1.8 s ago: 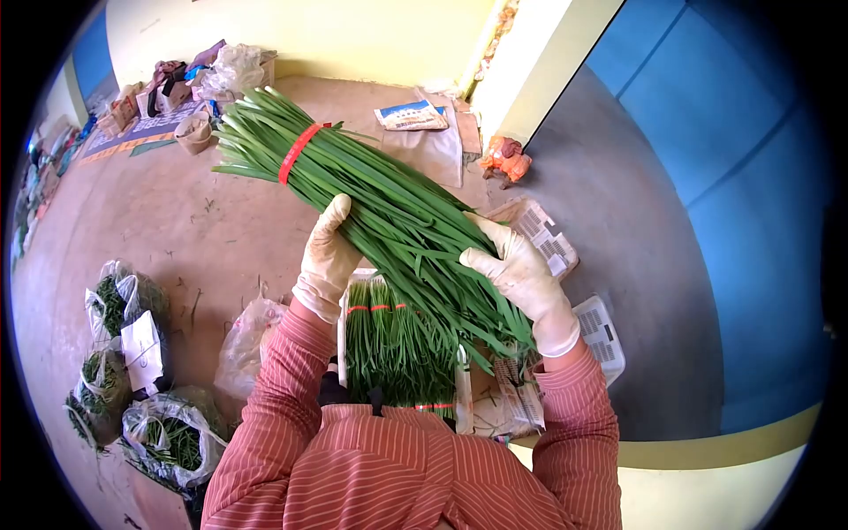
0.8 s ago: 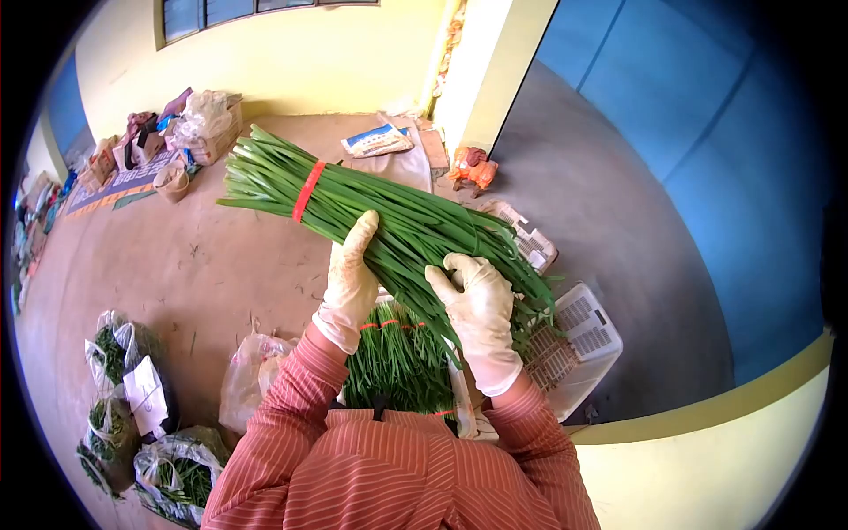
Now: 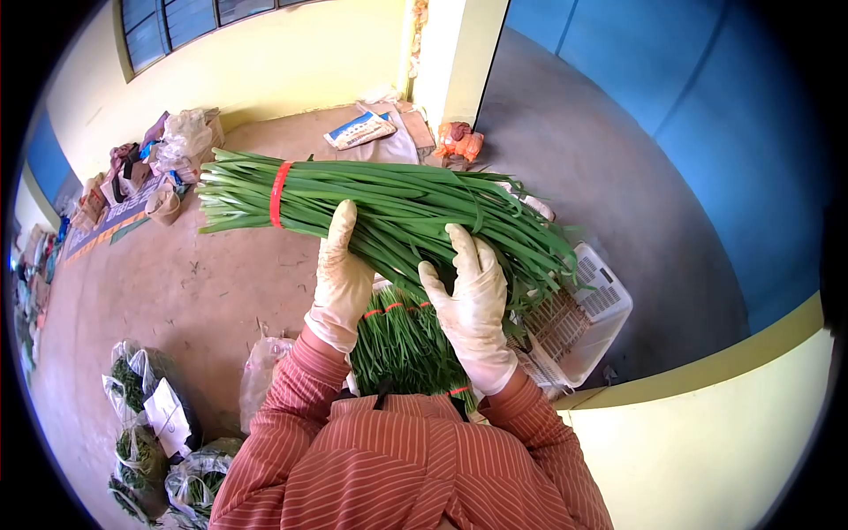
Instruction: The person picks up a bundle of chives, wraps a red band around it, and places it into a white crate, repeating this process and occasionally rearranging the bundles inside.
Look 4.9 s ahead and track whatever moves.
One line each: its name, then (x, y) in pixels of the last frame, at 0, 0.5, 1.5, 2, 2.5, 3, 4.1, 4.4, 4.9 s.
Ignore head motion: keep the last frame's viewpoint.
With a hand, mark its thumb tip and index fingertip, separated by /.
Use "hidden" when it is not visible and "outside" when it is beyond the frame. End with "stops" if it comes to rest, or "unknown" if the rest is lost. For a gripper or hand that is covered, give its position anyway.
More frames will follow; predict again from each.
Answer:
chive bundle with red band: (384, 215) (373, 213) (387, 217) (379, 229) (379, 230) (378, 238) (376, 232) (379, 231) (374, 238)
left hand: (342, 208)/(364, 191) (344, 201)/(365, 190) (334, 197)/(355, 186) (319, 202)/(333, 189) (311, 200)/(332, 190) (348, 212)/(367, 206) (361, 219)/(355, 201) (367, 219)/(359, 201) (371, 234)/(361, 211)
right hand: (427, 264)/(452, 225) (453, 261)/(464, 238) (559, 306)/(565, 291) (597, 258)/(604, 241) (526, 291)/(522, 305) (512, 305)/(553, 255) (443, 280)/(452, 282) (446, 270)/(454, 272) (532, 267)/(527, 267)

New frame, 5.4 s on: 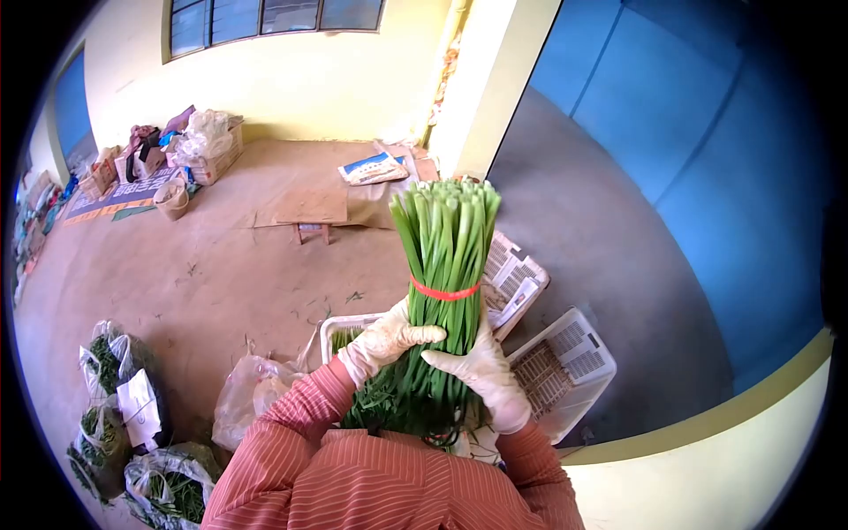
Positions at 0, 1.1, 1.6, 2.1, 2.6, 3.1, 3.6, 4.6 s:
chive bundle with red band: (440, 325) (438, 333) (441, 350) (444, 357) (458, 282) (371, 260) (394, 299) (388, 303)
left hand: (444, 337)/(449, 283) (466, 306)/(470, 225) (472, 343)/(466, 264) (455, 309)/(461, 274) (433, 310)/(441, 256) (317, 249)/(338, 235) (342, 274)/(368, 255) (334, 261)/(359, 254)
right hand: (424, 359)/(472, 282) (435, 358)/(455, 303) (486, 318)/(499, 293) (451, 388)/(500, 319) (455, 299)/(467, 247) (492, 369)/(507, 348) (544, 298)/(553, 281) (459, 353)/(464, 336)

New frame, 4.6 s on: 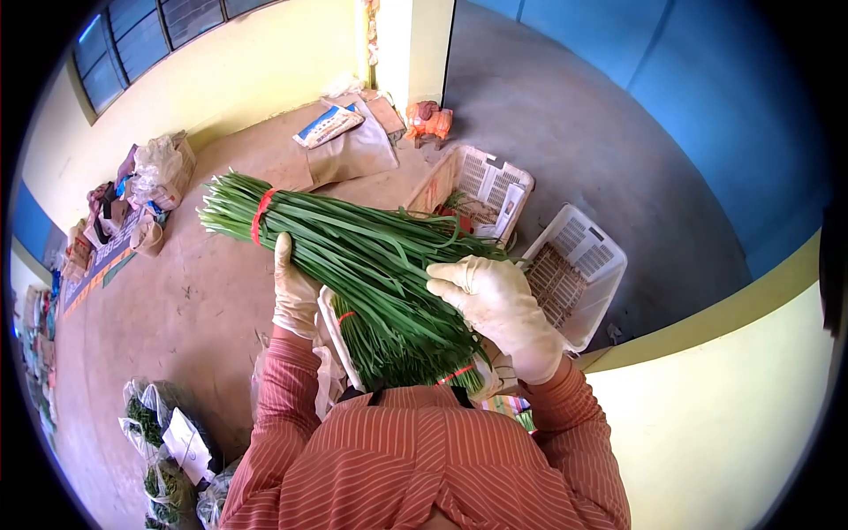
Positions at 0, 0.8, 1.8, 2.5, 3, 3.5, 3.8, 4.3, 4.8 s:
chive bundle with red band: (351, 254) (369, 253) (388, 247) (414, 287) (413, 270) (380, 197) (325, 250) (266, 322) (247, 260)
left hand: (280, 233)/(307, 215) (277, 233)/(306, 215) (403, 266)/(405, 193) (421, 308)/(439, 247) (434, 259)/(429, 209) (429, 216)/(379, 154) (375, 263)/(331, 184) (268, 297)/(245, 273) (295, 257)/(232, 242)
right hand: (431, 288)/(434, 267) (476, 280)/(492, 297) (395, 269)/(423, 167) (436, 277)/(465, 255) (451, 236)/(449, 231) (472, 190)/(467, 217) (419, 207)/(402, 238) (298, 252)/(309, 290) (229, 256)/(239, 198)

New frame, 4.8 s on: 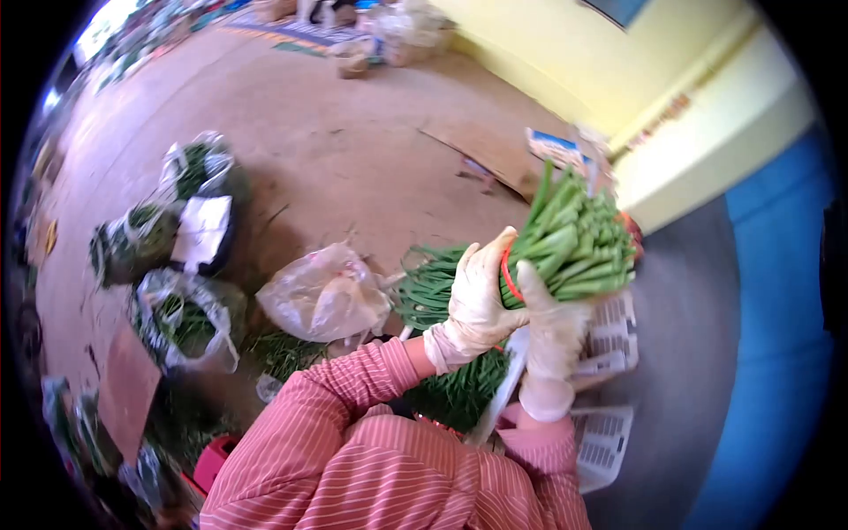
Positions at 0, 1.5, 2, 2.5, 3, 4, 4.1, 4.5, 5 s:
chive bundle with red band: (510, 272) (502, 387) (485, 361) (482, 356) (482, 358) (481, 361) (483, 358) (484, 348) (478, 342)
left hand: (532, 307)/(505, 228) (455, 392)/(472, 387) (425, 389)/(434, 390) (423, 384)/(430, 388) (435, 382)/(444, 385) (502, 334)/(509, 331) (485, 340)/(492, 336) (474, 325)/(476, 323) (471, 334)/(473, 329)
right hand: (522, 270)/(577, 230) (492, 378)/(517, 372) (478, 349)/(502, 346) (474, 347)/(500, 343) (472, 347)/(498, 342) (472, 346)/(496, 343) (473, 345)/(497, 343) (482, 328)/(509, 326) (488, 315)/(509, 319)

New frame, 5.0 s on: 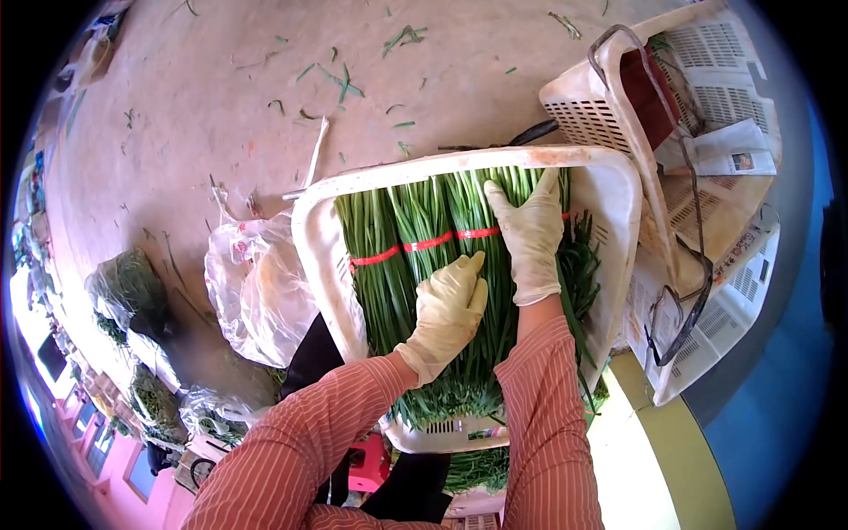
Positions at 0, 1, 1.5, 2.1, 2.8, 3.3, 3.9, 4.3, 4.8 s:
chive bundle with red band: (506, 272) (540, 289) (535, 291) (552, 285) (535, 278) (527, 280) (531, 279) (532, 281) (544, 296)
left hand: (478, 282)/(478, 257) (450, 350)/(462, 318) (486, 287)/(500, 265) (511, 244)/(502, 240) (501, 238)/(482, 236) (492, 255)/(501, 240) (477, 264)/(512, 236) (503, 259)/(524, 238) (559, 236)/(542, 215)
right hand: (498, 183)/(557, 162) (546, 274)/(584, 258) (511, 234)/(567, 209) (535, 231)/(583, 213) (509, 228)/(556, 203) (499, 227)/(548, 205) (501, 224)/(550, 203) (504, 235)/(561, 209) (524, 327)/(568, 307)

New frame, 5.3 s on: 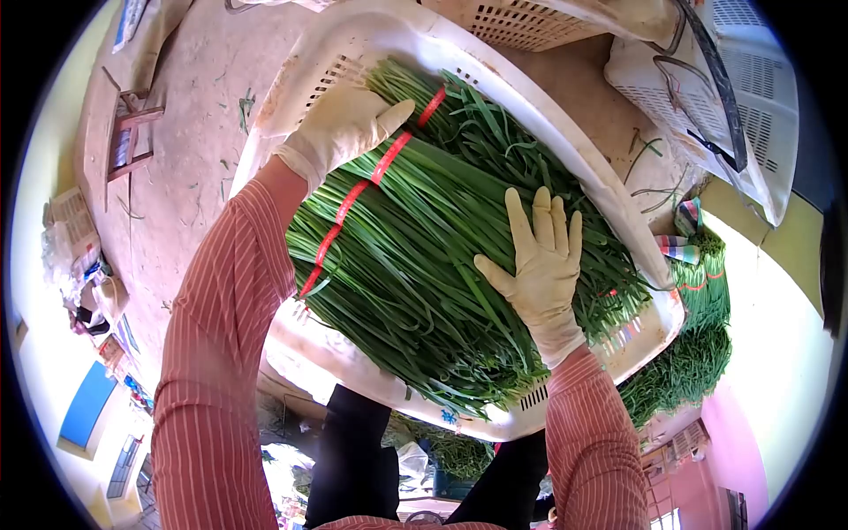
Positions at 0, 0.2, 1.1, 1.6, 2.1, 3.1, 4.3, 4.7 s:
chive bundle with red band: (457, 201) (457, 198) (510, 239) stops
chive bundle with red band: hidden hidden (713, 288) (713, 288) (713, 283) (763, 411) (734, 434) (737, 436)
left hand: (412, 107)/(369, 126) (410, 103)/(364, 128) (614, 306)/(648, 264) (689, 286)/(674, 290) (687, 288)/(679, 287) (769, 464)/(790, 406) (766, 439)/(773, 404) (773, 444)/(776, 406)
right hand: (481, 255)/(514, 191) (481, 255)/(515, 191) (649, 356)/(682, 322) (716, 270)/(734, 264) (703, 257)/(713, 247) unknown

